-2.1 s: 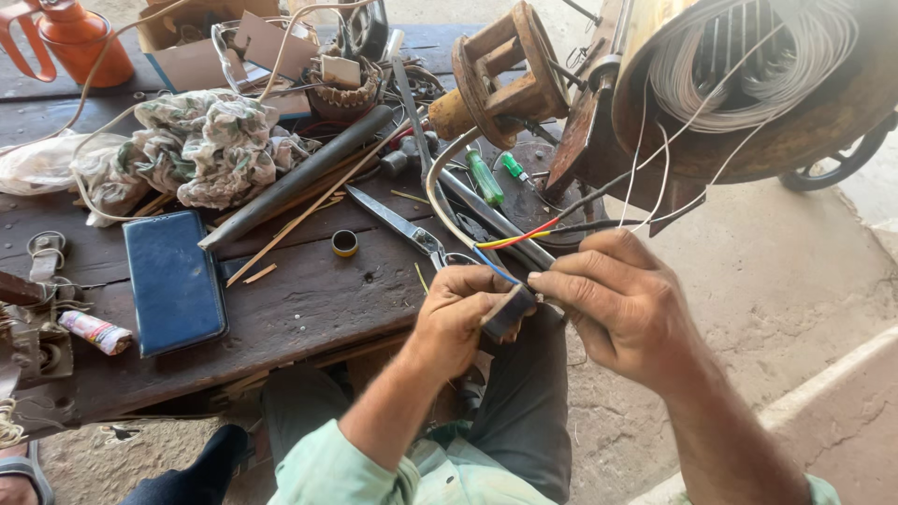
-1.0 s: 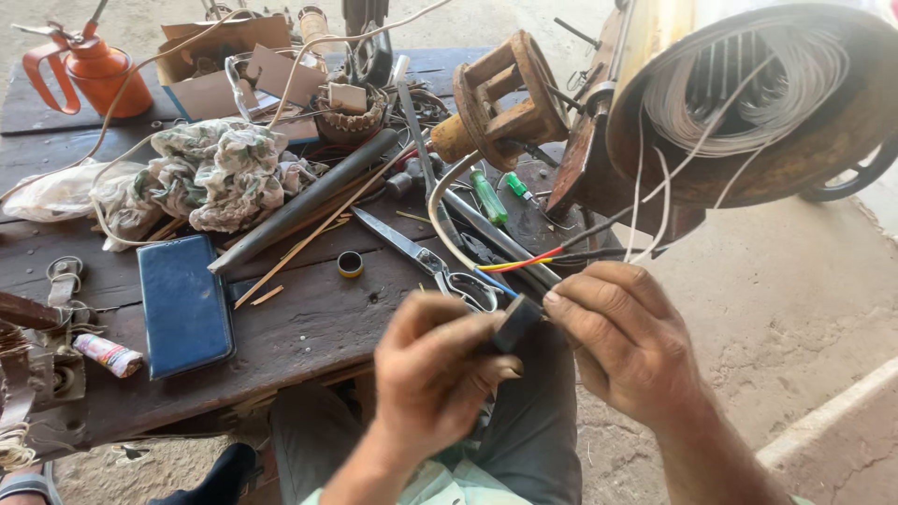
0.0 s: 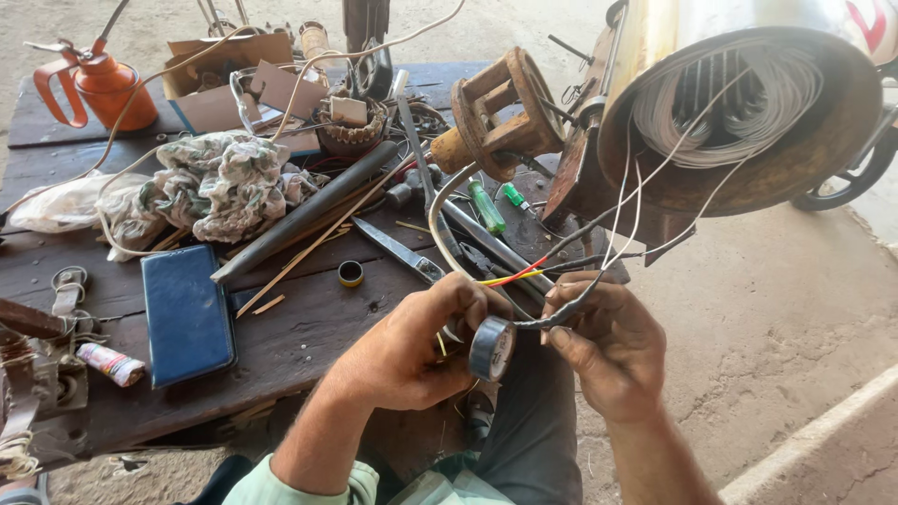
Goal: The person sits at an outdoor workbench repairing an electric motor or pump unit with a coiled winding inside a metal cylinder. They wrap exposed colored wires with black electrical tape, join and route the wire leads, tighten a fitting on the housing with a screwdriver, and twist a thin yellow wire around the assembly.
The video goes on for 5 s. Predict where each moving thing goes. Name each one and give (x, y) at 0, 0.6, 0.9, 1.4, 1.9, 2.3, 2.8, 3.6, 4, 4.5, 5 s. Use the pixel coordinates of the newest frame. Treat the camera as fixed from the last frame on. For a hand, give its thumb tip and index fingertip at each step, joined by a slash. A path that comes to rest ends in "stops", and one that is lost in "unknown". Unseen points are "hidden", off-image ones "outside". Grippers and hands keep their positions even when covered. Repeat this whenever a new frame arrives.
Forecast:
black electrical tape roll: (491, 349) (529, 295) (538, 336) (541, 368) (517, 402) (495, 435) (538, 321) (574, 325) (562, 315) (649, 416) (581, 384)
blue wire spliced to two white leads: (554, 318) (555, 307) (568, 316) (573, 318) (548, 265) (535, 285) (528, 259) (528, 239) (563, 177) (519, 145) (519, 187)
yellow wire spliced to white lead: (575, 264) (575, 264) (575, 264) (575, 264) (575, 264) (575, 264) (562, 264) (550, 265) (549, 259) (569, 247) (569, 247)
left hand: (471, 368)/(476, 320) (504, 296)/(509, 274) (512, 344)/(516, 327) (520, 347)/(530, 320) (478, 266)/(474, 259) (487, 288)/(476, 274) (485, 276)/(466, 261) (501, 270)/(499, 199) (548, 196)/(540, 177) (537, 153)/(514, 130) (560, 392)/(564, 344)
right hand: (560, 332)/(567, 294) (548, 300)/(583, 297) (540, 327)/(531, 292) (553, 343)/(538, 315) (515, 484)/(488, 489) (496, 415)/(478, 408) (542, 303)/(539, 280) (570, 316)/(566, 290) (566, 295)/(562, 275) (641, 377)/(637, 355) (592, 375)/(590, 344)

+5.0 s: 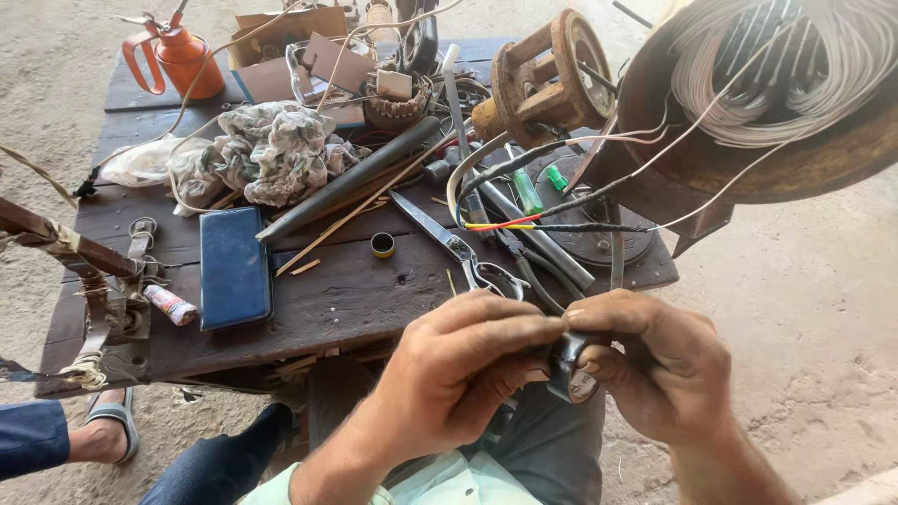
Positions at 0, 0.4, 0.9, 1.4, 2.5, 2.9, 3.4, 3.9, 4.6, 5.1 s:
black electrical tape roll: (572, 368) (556, 385) (614, 333) (656, 367) (541, 248) (529, 263) (547, 267) (550, 294) (552, 239) (575, 310)
blue wire spliced to two white leads: (526, 157) (526, 157) (526, 157) (538, 81) (519, 157) stops
yellow wire spliced to white lead: (589, 227) (589, 227) (605, 228) (621, 267) (596, 246) (591, 245) (593, 245) (599, 251) (599, 251) (598, 264)
red wire spliced to white lead: (575, 202) (575, 202) (575, 202) (548, 90) (564, 181) stops
left hand: (544, 371)/(551, 322) (520, 362)/(519, 342) (573, 249)/(561, 220) (513, 135)/(508, 114) (517, 256)/(536, 199) (515, 242)/(538, 199) (533, 246)/(525, 232) (511, 290)/(538, 240) (521, 277)/(516, 264) (507, 294)/(534, 262)
right hand: (591, 362)/(594, 330) (559, 372)/(555, 349) (611, 339)/(600, 302) (653, 354)/(622, 324) (550, 237)/(546, 218) (537, 247)/(537, 228) (540, 246)/(551, 227) (576, 296)/(564, 231) (568, 260)/(572, 212) (590, 284)/(567, 269)

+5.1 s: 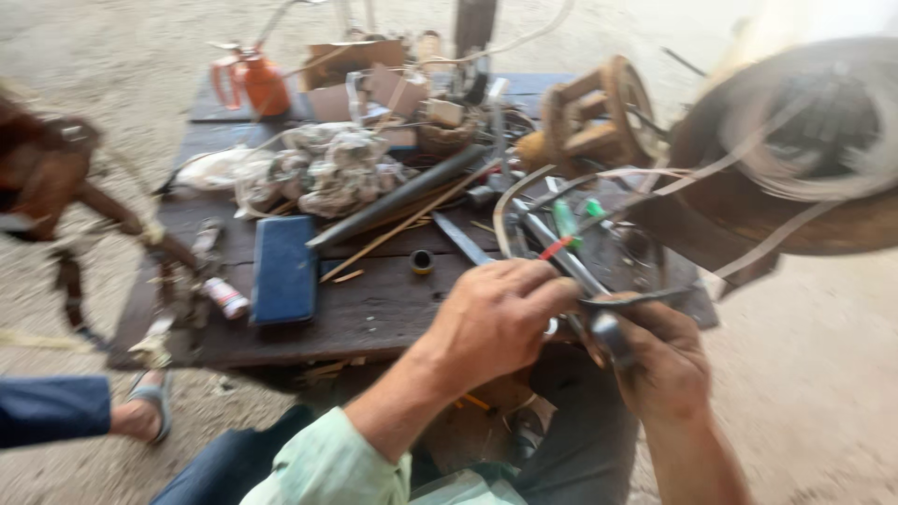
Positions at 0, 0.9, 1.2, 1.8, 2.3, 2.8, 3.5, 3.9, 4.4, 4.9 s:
black electrical tape roll: (612, 341) (585, 312) (598, 320) (605, 335) (593, 431) (610, 381) (633, 382) (660, 307) (610, 306) (584, 278)
yellow wire spliced to white lead: (638, 297) (622, 273) (646, 287) (653, 295) (649, 280) (645, 288) (629, 288) (750, 232) stops
red wire spliced to white lead: (600, 219) (600, 219) (600, 219) (600, 219) (600, 219) (600, 219) (600, 219) (617, 230) (609, 234) (602, 232)
left hand: (548, 318)/(577, 289) (548, 306)/(554, 280) (553, 320)/(598, 274) (593, 309)/(611, 269) (608, 287)/(612, 271) (600, 310)/(598, 282) (559, 285)/(566, 268) (578, 288)/(582, 241) (532, 234)/(557, 200) (531, 227)/(547, 175)
right hand: (629, 317)/(606, 300) (611, 289)/(598, 269) (630, 358)/(606, 311) (616, 330)/(607, 305) (595, 418)/(570, 400) (629, 371)/(630, 343) (641, 360)/(629, 338) (684, 288)/(647, 268) (614, 290)/(607, 262) (575, 250)/(576, 227)

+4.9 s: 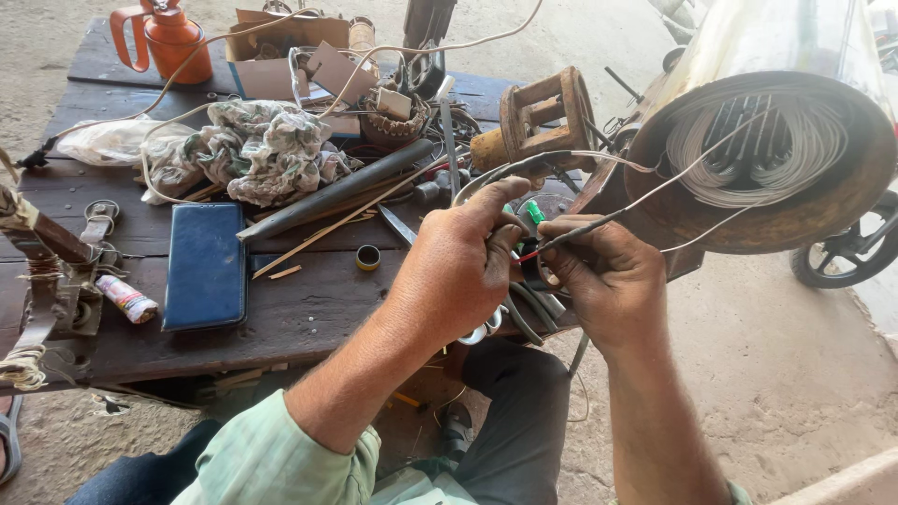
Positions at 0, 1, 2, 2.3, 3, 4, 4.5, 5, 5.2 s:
black electrical tape roll: (556, 278) (567, 274) (574, 287) (566, 294) (567, 229) (586, 249) (601, 305) (598, 298) (598, 252)
red wire spliced to white lead: (572, 234) (581, 239) (593, 239) (591, 241) (617, 244) (617, 242) (611, 254) (610, 245) (621, 250)
left hand: (515, 228)/(533, 177) (533, 247)/(535, 236) (561, 251)/(549, 247) (552, 259)/(545, 249) (530, 291)/(540, 268) (573, 276)/(555, 268) (583, 265)/(590, 252) (563, 270)/(589, 247) (561, 284)/(565, 272)
right hand: (548, 251)/(549, 229) (561, 255)/(556, 235) (569, 267)/(570, 241) (576, 280)/(591, 211) (565, 251)/(606, 242) (593, 259)/(573, 221) (602, 282)/(583, 275) (640, 304)/(607, 273) (595, 315)/(608, 302)

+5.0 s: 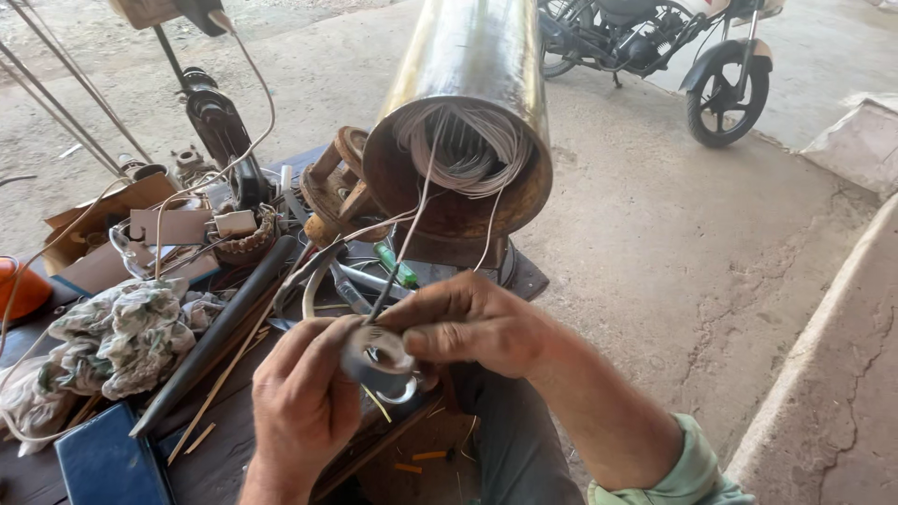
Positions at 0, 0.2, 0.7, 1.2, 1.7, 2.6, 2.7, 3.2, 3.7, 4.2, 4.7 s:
black electrical tape roll: (380, 359) (359, 319) (370, 337) (381, 353) (342, 342) (401, 355) (398, 359) (406, 351) (414, 343) stops
red wire spliced to white lead: (383, 297) (400, 294) (407, 289) (382, 289) (381, 291) (387, 300) (392, 302) (412, 286) (399, 296) stops
left hand: (353, 344)/(360, 314) (362, 354)/(360, 342) (373, 339)/(368, 329) (351, 324)/(362, 297) (334, 364)/(353, 335) (350, 354)/(356, 317) (348, 365)/(358, 320) (377, 348)/(375, 337) (370, 343)/(375, 307) (383, 338)/(374, 329) (362, 352)/(370, 295)
right hand: (417, 344)/(384, 328) (378, 380)/(400, 352) (359, 321)/(350, 301) (414, 336)/(384, 324) (381, 367)/(366, 306) (444, 332)/(405, 317) (440, 357)/(400, 324) (360, 289)/(344, 286) (442, 314)/(420, 328) (382, 291)/(361, 277) (450, 328)/(420, 303)

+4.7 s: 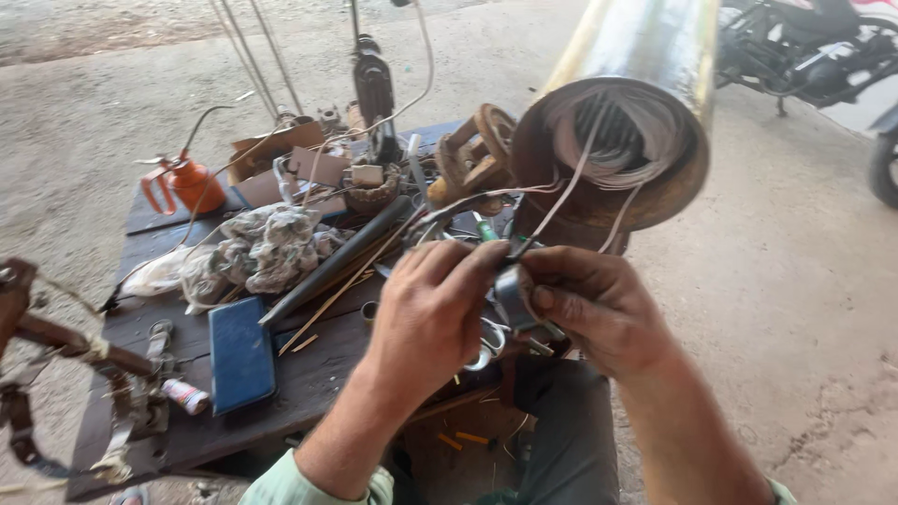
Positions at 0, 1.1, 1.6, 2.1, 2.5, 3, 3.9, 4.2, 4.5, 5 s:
black electrical tape roll: (518, 299) hidden (548, 290) (552, 289) (556, 287) (526, 213) (542, 265) (538, 259) (548, 262) (511, 224)
red wire spliced to white lead: (522, 250) (537, 248) (521, 243) (546, 244) (529, 244) (551, 233) (534, 237) (523, 239) (527, 230) (545, 233)
left hand: (478, 290)/(502, 241) (509, 283)/(499, 281) (480, 281)/(490, 235) (517, 283)/(507, 284) (504, 258)/(505, 233) (526, 273)/(519, 267) (512, 237)/(511, 282) (512, 258)/(508, 266) (507, 241)/(506, 223) (513, 273)/(521, 247)
right hand: (557, 295)/(533, 267) (513, 225)/(500, 208) (554, 259)/(525, 245) (512, 229)/(515, 224) (559, 244)/(540, 254) (511, 252)/(525, 210) (562, 219)/(525, 231) (542, 245)/(509, 219) (549, 238)/(530, 230) (538, 241)/(533, 218)

